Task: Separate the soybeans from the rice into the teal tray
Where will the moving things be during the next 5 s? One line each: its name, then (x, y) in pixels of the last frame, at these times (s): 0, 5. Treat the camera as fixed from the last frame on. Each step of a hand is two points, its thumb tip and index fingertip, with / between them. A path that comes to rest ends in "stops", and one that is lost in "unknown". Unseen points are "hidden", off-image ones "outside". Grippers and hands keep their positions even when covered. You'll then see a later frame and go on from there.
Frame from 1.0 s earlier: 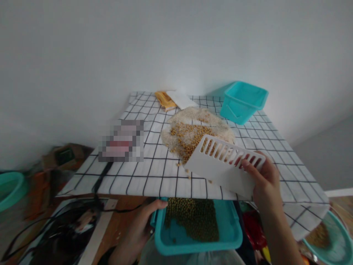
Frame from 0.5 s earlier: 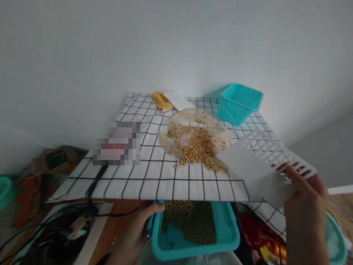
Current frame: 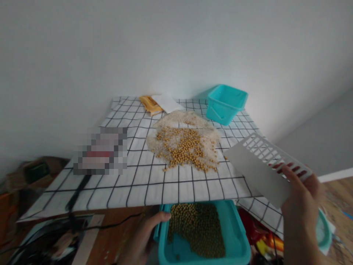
white slotted plastic scraper: (267, 168) (210, 178)
right hand: (283, 166)/(287, 168) (224, 179)/(223, 176)

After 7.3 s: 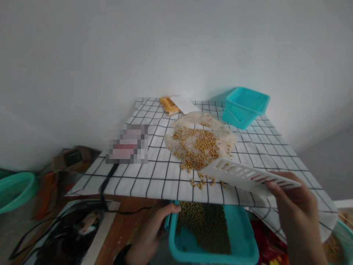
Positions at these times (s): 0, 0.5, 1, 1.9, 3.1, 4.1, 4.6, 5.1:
white slotted plastic scraper: (248, 178) (252, 181) (244, 182) (263, 183) (232, 165) (214, 165) (216, 167) (224, 175)
teal tray containing beans: (212, 233) (213, 233) (213, 233) (208, 230) (206, 227) (204, 226) (203, 227) hidden
right hand: (265, 182)/(267, 177) (268, 186)/(269, 180) (261, 188)/(259, 184) (284, 189)/(285, 186) (247, 169)/(248, 168) (228, 169)/(227, 167) (229, 171)/(227, 170) (239, 178)/(239, 173)

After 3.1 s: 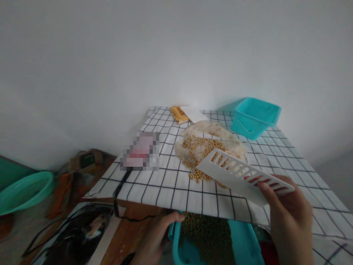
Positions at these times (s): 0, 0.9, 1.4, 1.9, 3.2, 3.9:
white slotted plastic scraper: (243, 177) (224, 176) (226, 178) (235, 187) (248, 197) (244, 188)
left hand: (180, 221)/(184, 221) (172, 234)/(177, 217) (172, 235)/(177, 217) unknown
right hand: (259, 182)/(260, 181) (239, 181)/(238, 179) (240, 183)/(238, 182) (251, 191)/(250, 186) (264, 200)/(264, 193) (259, 193)/(260, 188)

